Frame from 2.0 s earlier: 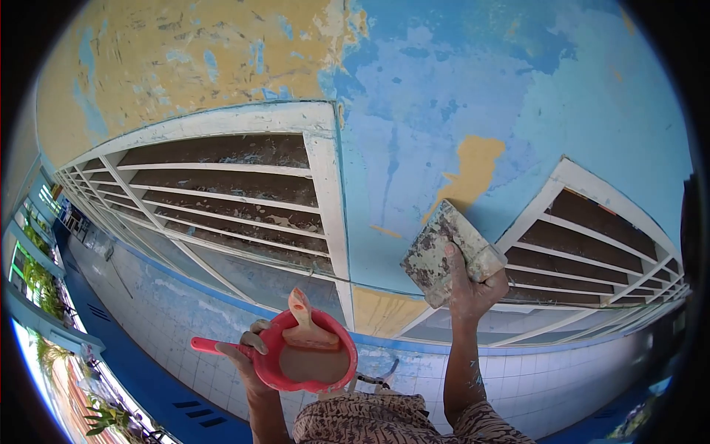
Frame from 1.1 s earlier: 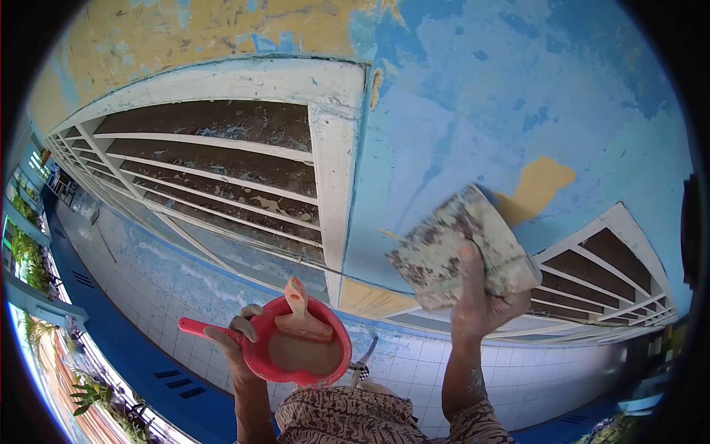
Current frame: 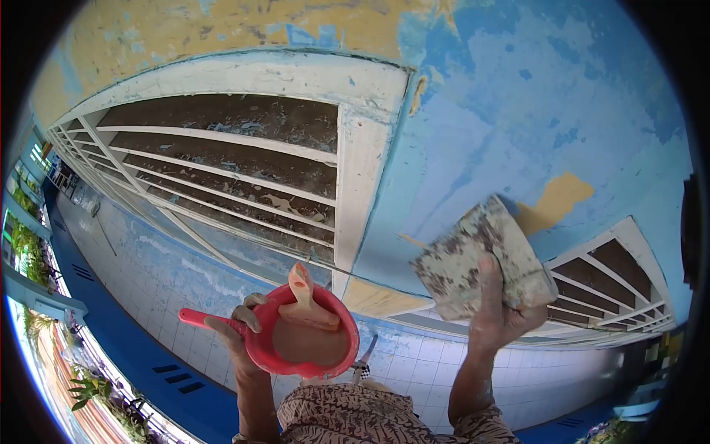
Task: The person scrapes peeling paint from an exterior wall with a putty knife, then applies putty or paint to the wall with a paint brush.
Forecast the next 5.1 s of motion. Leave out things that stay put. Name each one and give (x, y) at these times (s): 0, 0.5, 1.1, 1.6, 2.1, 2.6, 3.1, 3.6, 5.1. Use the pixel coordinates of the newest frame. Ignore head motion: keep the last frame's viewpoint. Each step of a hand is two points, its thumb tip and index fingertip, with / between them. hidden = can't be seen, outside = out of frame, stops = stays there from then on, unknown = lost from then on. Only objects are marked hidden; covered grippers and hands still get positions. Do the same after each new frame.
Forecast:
wide metal scraper: (483, 259) (462, 256) (447, 248) (446, 236) (466, 268) (474, 268) (468, 263) (474, 275) (508, 253)
red plastic dipper: (302, 331) (291, 344) (280, 351) (286, 342) (298, 350) (329, 339) (322, 342) (290, 363) (303, 358)
wide paint brush: (305, 302) (293, 315) (282, 325) (290, 317) (303, 325) (337, 313) (331, 315) (294, 336) (311, 332)
left hand: (207, 320)/(255, 335) (195, 333)/(244, 346) (189, 344)/(237, 356) (195, 335)/(242, 347) (209, 337)/(257, 350) (232, 320)/(285, 338) (225, 323)/(276, 343) (194, 350)/(245, 365) (212, 336)/(260, 358)
right hand: (487, 255)/(503, 246) (462, 251)/(479, 237) (445, 231)/(465, 215) (458, 239)/(479, 223) (476, 264)/(491, 252) (477, 268)/(493, 256) (477, 265)/(493, 253) (471, 269)/(487, 256) (521, 249)/(537, 234)

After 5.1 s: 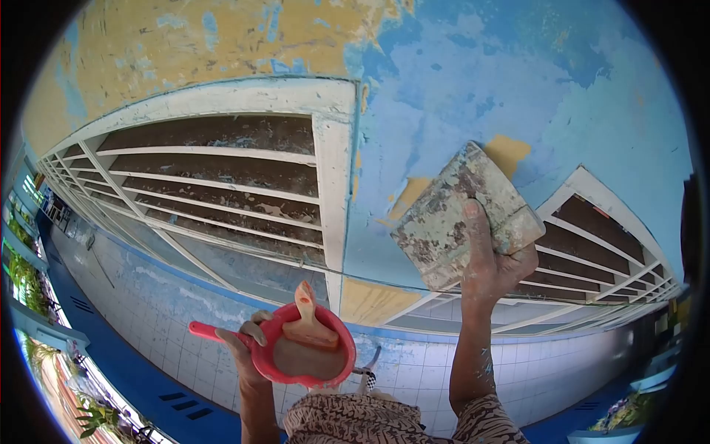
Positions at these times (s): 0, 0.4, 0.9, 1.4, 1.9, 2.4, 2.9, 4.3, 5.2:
wide metal scraper: (466, 215) (456, 214) (421, 211) (430, 228) (402, 222) (390, 222) (415, 237) (387, 229) (393, 238)
red plastic dipper: (303, 346) (313, 346) (301, 346) (279, 353) (280, 352) (282, 348) (292, 341) (291, 351) (296, 347)
wide paint brush: (308, 321) (320, 322) (307, 321) (281, 329) (282, 328) (285, 325) (296, 318) (295, 327) (303, 323)
left hand: (217, 331)/(263, 348) (225, 328)/(271, 345) (214, 331)/(261, 349) (195, 345)/(238, 358) (197, 346)/(241, 360) (202, 342)/(244, 354) (210, 331)/(252, 344) (210, 343)/(253, 356) (215, 336)/(259, 349)
right hand: (476, 209)/(490, 195) (461, 209)/(477, 193) (421, 199)/(437, 182) (427, 213)/(438, 197) (408, 222)/(422, 202) (398, 223)/(409, 205) (418, 229)/(427, 217) (386, 223)/(395, 208) (396, 235)/(404, 221)

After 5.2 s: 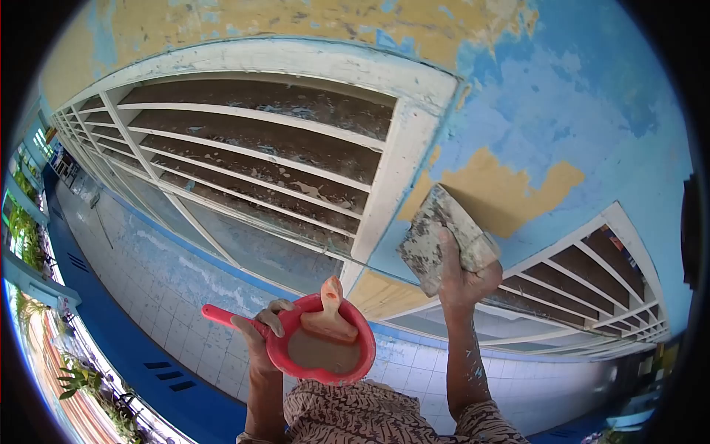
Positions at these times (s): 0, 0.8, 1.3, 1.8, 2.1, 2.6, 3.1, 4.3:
wide metal scraper: (445, 239) (447, 257) (458, 261) (423, 251) (436, 263) (441, 265) (426, 257) (431, 258)
red plastic dipper: (321, 339) (323, 349) (342, 358) (319, 361) (309, 366) (327, 362) (323, 357) (320, 320)
wide paint brush: (331, 314) (334, 324) (355, 335) (327, 340) (315, 343) (335, 339) (330, 336) (324, 296)
left hand: (231, 319)/(280, 338) (234, 328)/(283, 346) (252, 332)/(300, 355) (230, 349)/(280, 364) (221, 358)/(271, 369) (237, 349)/(287, 362) (238, 350)/(286, 362) (231, 317)/(280, 327)
right hand: (448, 237)/(458, 224) (451, 250)/(457, 247) (459, 256)/(465, 252) (429, 251)/(435, 243) (437, 259)/(444, 252) (437, 256)/(444, 251) (433, 260)/(440, 250) (430, 256)/(437, 248)

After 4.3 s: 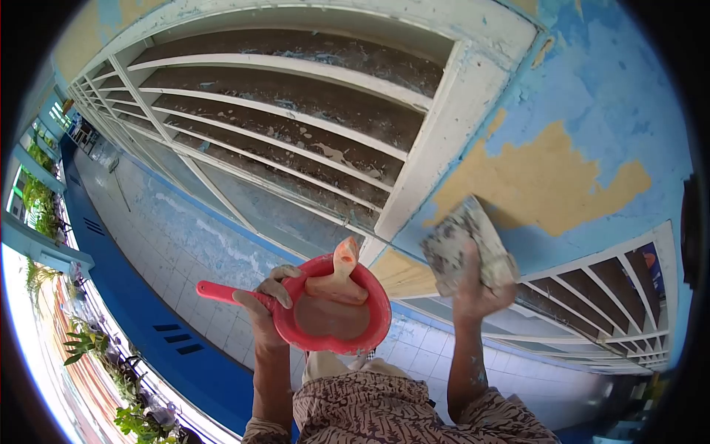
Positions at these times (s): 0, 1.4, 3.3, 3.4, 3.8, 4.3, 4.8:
wide metal scraper: (467, 246) (534, 308) (437, 282) (429, 271) (431, 233) (446, 141) (313, 223)
red plastic dipper: (332, 304) (346, 358) (407, 357) (409, 359) (423, 353) (444, 344) (336, 332)
wide paint brush: (339, 276) (362, 334) (433, 381) (473, 391) (511, 369) hidden (548, 270)
left hand: (230, 293)/(286, 308) (248, 338)/(301, 346) (358, 302)/(404, 301) (348, 299)/(405, 299) (311, 292)/(394, 273) (268, 231)/(406, 221) (231, 277)/(303, 269)
right hand: (466, 243)/(475, 236) (559, 299)/(567, 287) (424, 383)/(424, 368) (462, 394)/(469, 385) (512, 370)/(517, 358) unknown

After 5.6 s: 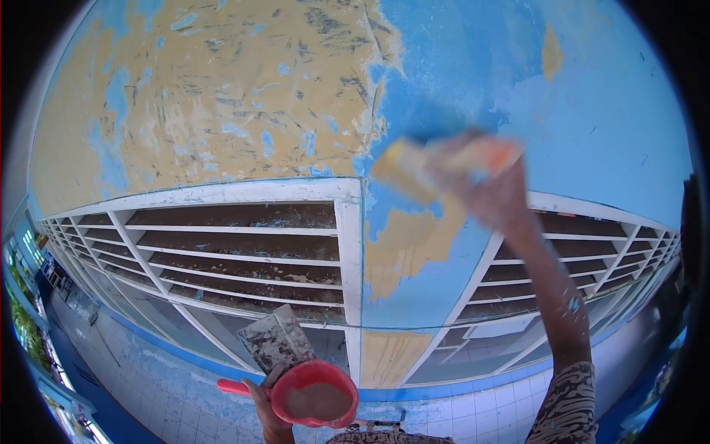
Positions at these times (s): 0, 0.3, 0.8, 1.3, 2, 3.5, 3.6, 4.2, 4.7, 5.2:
wide metal scraper: (276, 341) (307, 320) (342, 303) (334, 322) (321, 337) (311, 351) (311, 351) (319, 357) (331, 349) (338, 342)
red plastic dipper: (314, 394) (343, 378) (375, 367) (364, 381) (355, 387) (336, 399) (334, 398) (340, 401) (350, 395) (358, 388)
wide paint brush: (438, 164) (437, 201) (531, 197) (550, 234) (465, 164) (416, 345) (460, 335) (471, 297) (450, 310) (443, 337)
left hand: (241, 381)/(282, 368) (265, 361)/(307, 348) (295, 347)/(340, 334) (293, 363)/(332, 349) (283, 373)/(322, 360) (274, 374)/(309, 370) (274, 375)/(308, 371) (283, 376)/(314, 375) (292, 371)/(325, 368) (302, 367)/(333, 363)
right hand: (434, 186)/(432, 155) (442, 250)/(430, 220) (528, 243)/(526, 217) (543, 250)/(549, 239) (452, 210)/(451, 187) (420, 356)/(418, 350) (446, 347)/(446, 341) (445, 319)/(446, 313) (445, 327)/(442, 322) (437, 348)/(439, 341)

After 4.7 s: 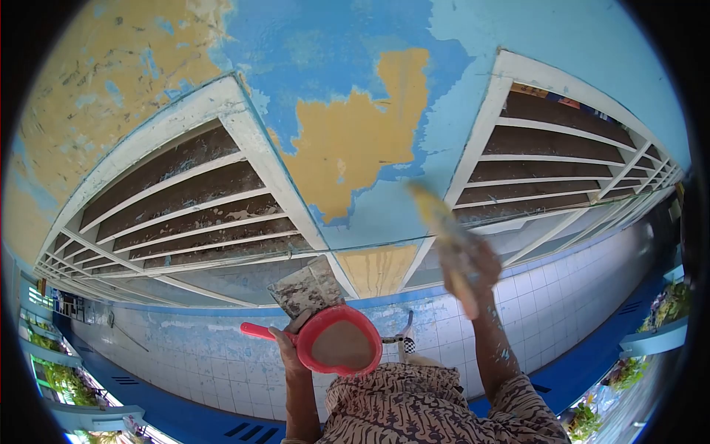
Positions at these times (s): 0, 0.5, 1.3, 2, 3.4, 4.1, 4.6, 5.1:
wide metal scraper: (307, 290) (313, 280) (399, 301) (400, 248) (418, 199) (417, 194) (432, 201) (410, 200)
red plastic dipper: (339, 341) (347, 332) (393, 358) hidden (305, 340) (305, 344) (320, 345) (327, 335)
wide paint brush: (444, 233) (437, 273) (414, 346) hidden (309, 324) (309, 329) (326, 328) (330, 318)
left hand: (268, 329)/(306, 313) (277, 323)/(314, 305) (334, 318)/(381, 316) unknown
right hand: (438, 257)/(433, 253) (430, 286)/(432, 280) (398, 319)/(395, 295) (403, 254)/(421, 243) (427, 212)/(451, 206) (426, 214)/(454, 207) (430, 214)/(459, 199) (416, 205)/(433, 193)

